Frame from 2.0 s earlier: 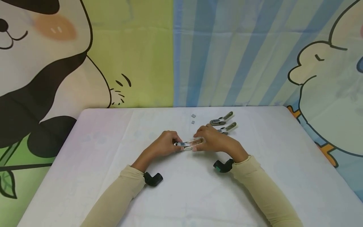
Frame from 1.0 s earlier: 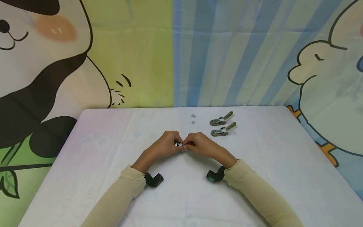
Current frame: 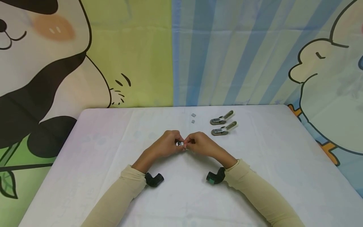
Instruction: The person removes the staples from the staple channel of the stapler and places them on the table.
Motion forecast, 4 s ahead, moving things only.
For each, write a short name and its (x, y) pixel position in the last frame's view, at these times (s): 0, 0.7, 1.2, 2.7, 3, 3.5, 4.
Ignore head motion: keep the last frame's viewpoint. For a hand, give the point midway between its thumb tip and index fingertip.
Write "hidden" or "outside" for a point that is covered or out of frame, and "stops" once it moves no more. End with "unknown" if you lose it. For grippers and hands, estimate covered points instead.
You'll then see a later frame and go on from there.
pink stapler: (181, 144) (181, 146) (182, 146) (189, 150) stops
right hand: (184, 146) (184, 147) (185, 147) (192, 125) (192, 127) (193, 127) (195, 128)

